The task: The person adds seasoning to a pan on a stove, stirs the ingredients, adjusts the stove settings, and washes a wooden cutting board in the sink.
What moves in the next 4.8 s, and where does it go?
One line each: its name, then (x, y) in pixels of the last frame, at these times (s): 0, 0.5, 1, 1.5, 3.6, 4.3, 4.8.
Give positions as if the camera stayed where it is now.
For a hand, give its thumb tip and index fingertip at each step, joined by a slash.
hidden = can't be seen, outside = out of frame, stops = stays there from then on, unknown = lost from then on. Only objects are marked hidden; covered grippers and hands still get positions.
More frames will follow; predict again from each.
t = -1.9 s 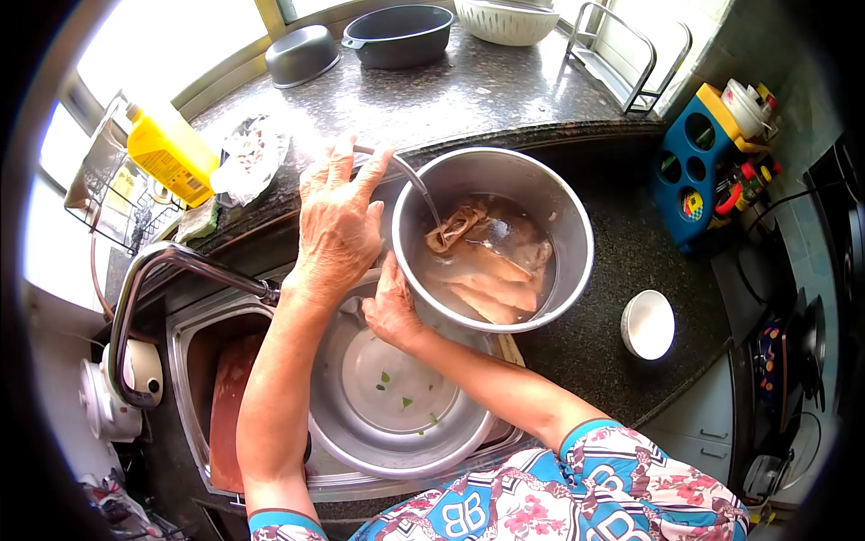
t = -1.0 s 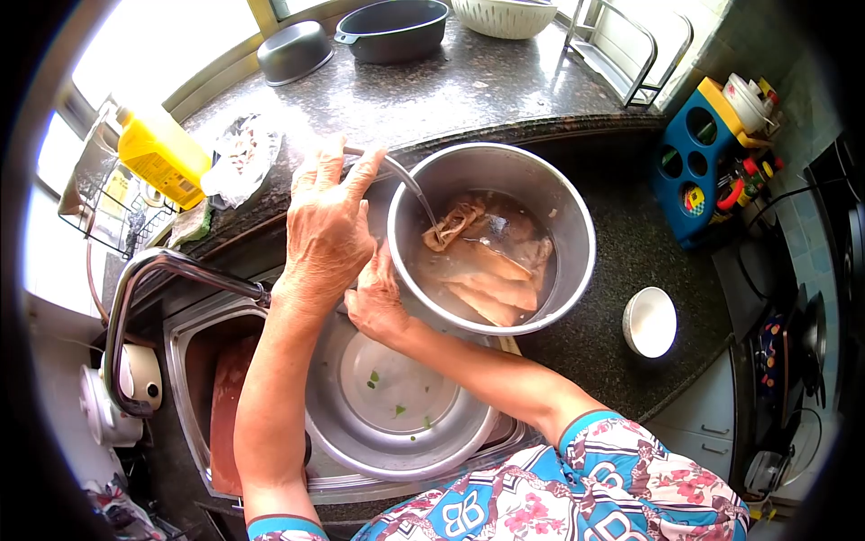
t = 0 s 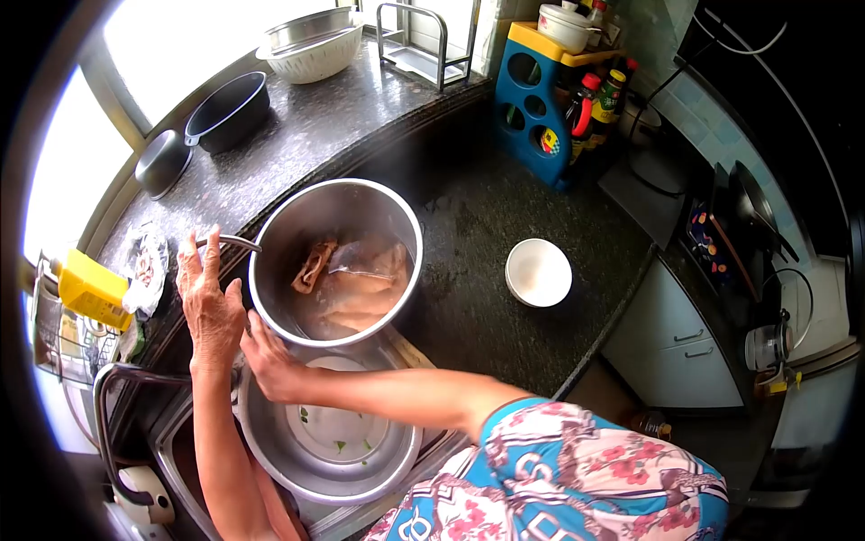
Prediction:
steel pot with meat: (337, 264) (336, 265) (348, 264) (349, 267) (718, 312) (733, 261) (733, 261)
left hand: (228, 284)/(211, 230) (296, 314)/(304, 322) (271, 313)/(265, 305) (292, 328)/(289, 316) (736, 345)/(722, 325) (744, 285)/(735, 264) (747, 279)/(742, 258)
right hand: (266, 366)/(247, 329) (526, 366)/(520, 359) (410, 216)/(417, 223) (384, 238)/(391, 246) (676, 343)/(673, 338) (708, 332)/(705, 326) (725, 313)/(722, 310)

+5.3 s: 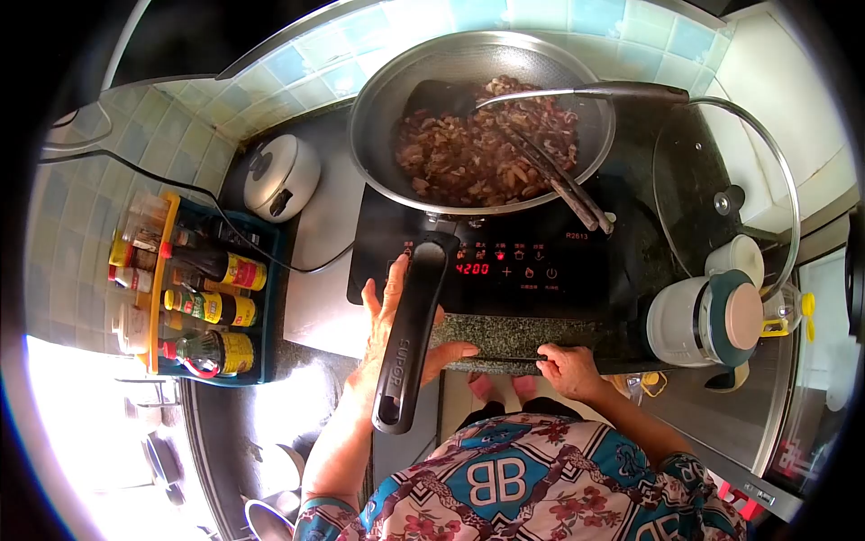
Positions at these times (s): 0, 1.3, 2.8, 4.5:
left hand: (467, 360)/(436, 319) (461, 352)/(431, 296) (463, 343)/(432, 299) outside
right hand: (539, 364)/(542, 356) (541, 361)/(543, 354) (538, 363)/(541, 354) (417, 491)/(405, 486)

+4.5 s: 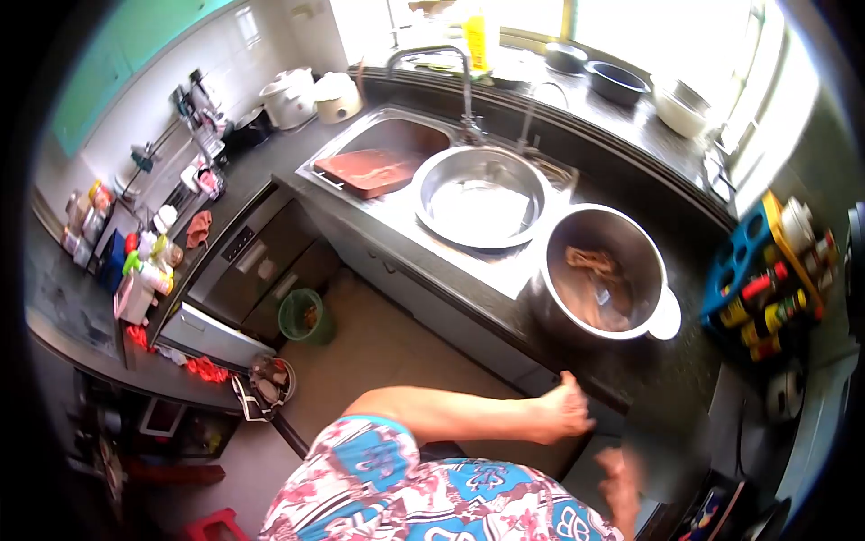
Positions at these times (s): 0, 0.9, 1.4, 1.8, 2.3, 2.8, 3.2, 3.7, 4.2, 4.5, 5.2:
left hand: (578, 434)/(584, 412) (298, 339)/(294, 330) (302, 206)/(302, 196) (355, 177)/(363, 171) (359, 154)/(359, 152) (367, 171)/(381, 164) (368, 162)/(374, 156) (357, 162)/(360, 152) (343, 161)/(346, 155) (349, 171)/(358, 160) (338, 166)/(344, 158)
right hand: (607, 464)/(614, 453) (353, 291)/(351, 282) (469, 184)/(470, 188) (469, 165)/(457, 172) (442, 152)/(450, 152) (440, 155)/(435, 163) (466, 173)/(471, 177) (389, 128)/(387, 134) (484, 202)/(485, 206) (444, 157)/(438, 162) (386, 164)/(398, 159)

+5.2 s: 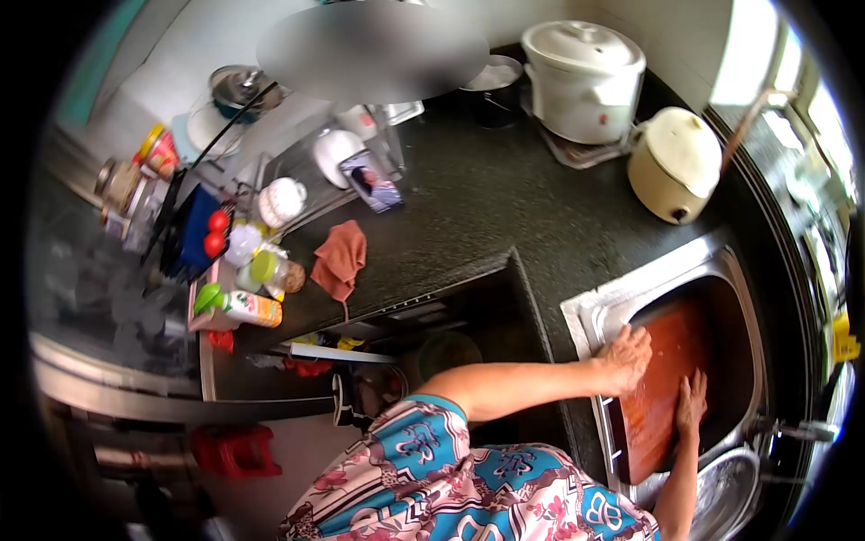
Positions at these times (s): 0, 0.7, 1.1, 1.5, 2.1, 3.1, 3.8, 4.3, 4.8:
left hand: (634, 376)/(647, 346) (646, 377)/(650, 346) (646, 370)/(647, 348) (645, 358)/(643, 355) (630, 401)/(643, 367) (660, 391)/(676, 371) (667, 344)/(670, 327) (655, 351)/(667, 329) (655, 362)/(664, 331)
right hand: (681, 382)/(695, 369) (683, 335)/(694, 322) (708, 379)/(715, 391) (694, 430)/(700, 429) (700, 513)/(693, 512) (719, 491)/(710, 484) (679, 530)/(674, 532) (642, 419)/(659, 391) (698, 364)/(710, 358)

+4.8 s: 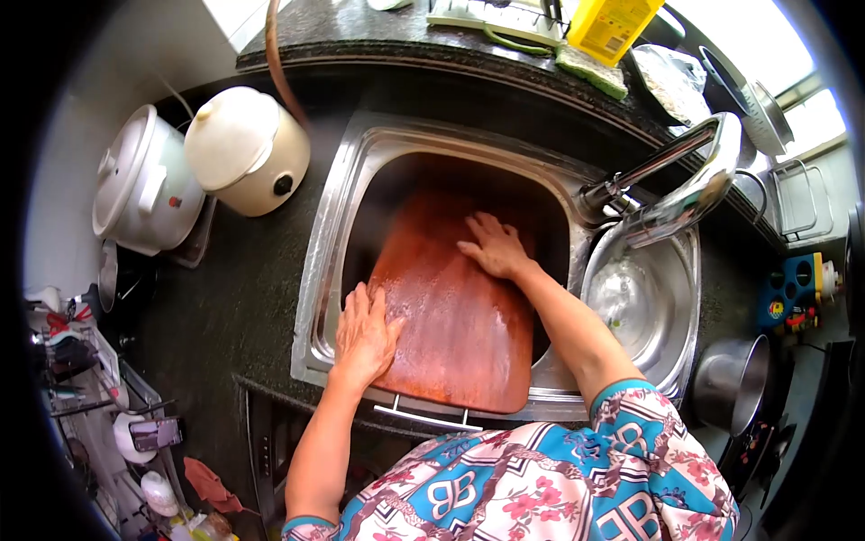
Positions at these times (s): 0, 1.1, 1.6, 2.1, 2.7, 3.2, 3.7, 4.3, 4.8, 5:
wooden cutting board: (450, 303) (450, 303) (450, 303) (450, 303) (450, 303) (450, 303) (450, 342) (439, 368) (407, 363) (404, 379)
left hand: (400, 322)/(377, 289) (396, 320)/(386, 302) (401, 353)/(389, 333) (370, 369)/(353, 345) (368, 364)/(353, 344) (373, 364)/(349, 345) (341, 381)/(319, 358) (382, 419)/(390, 416) (412, 419)/(428, 406) (400, 430)/(421, 423)
right hand: (460, 247)/(471, 220) (615, 329)/(612, 332) (560, 320)/(552, 303) (387, 359)/(376, 316) (502, 233)/(516, 222) (517, 301)/(504, 301) (540, 327)/(523, 324) (532, 362)/(533, 373) (404, 461)/(395, 413) (403, 473)/(404, 434)

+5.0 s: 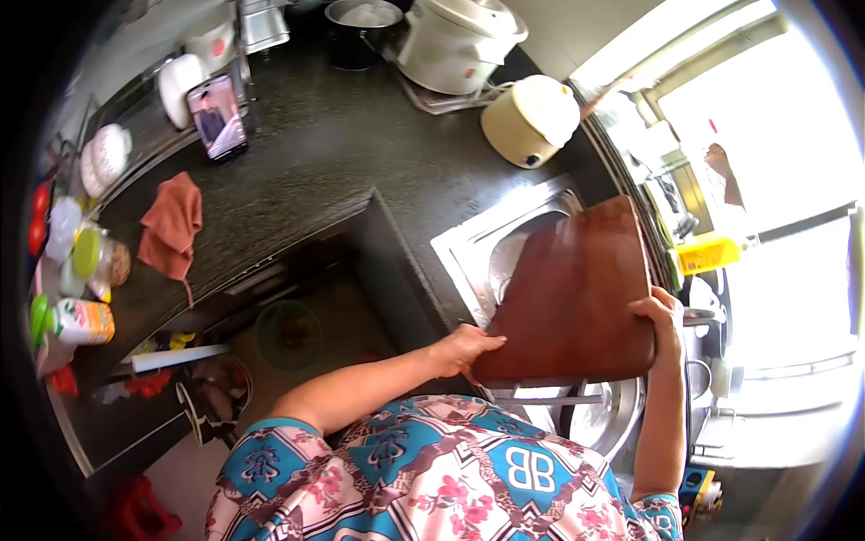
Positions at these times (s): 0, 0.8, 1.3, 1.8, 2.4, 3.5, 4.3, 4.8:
wooden cutting board: (574, 300) (586, 320) (728, 392) (721, 465) (729, 454) (734, 439) (732, 493) (722, 492)
right hand: (640, 307)/(634, 298) (639, 349)/(642, 330) (658, 475)/(708, 418) (652, 511)/(693, 480) (668, 500)/(708, 477) (709, 505)/(734, 496) (702, 540)/(717, 538) (711, 527)/(720, 522)

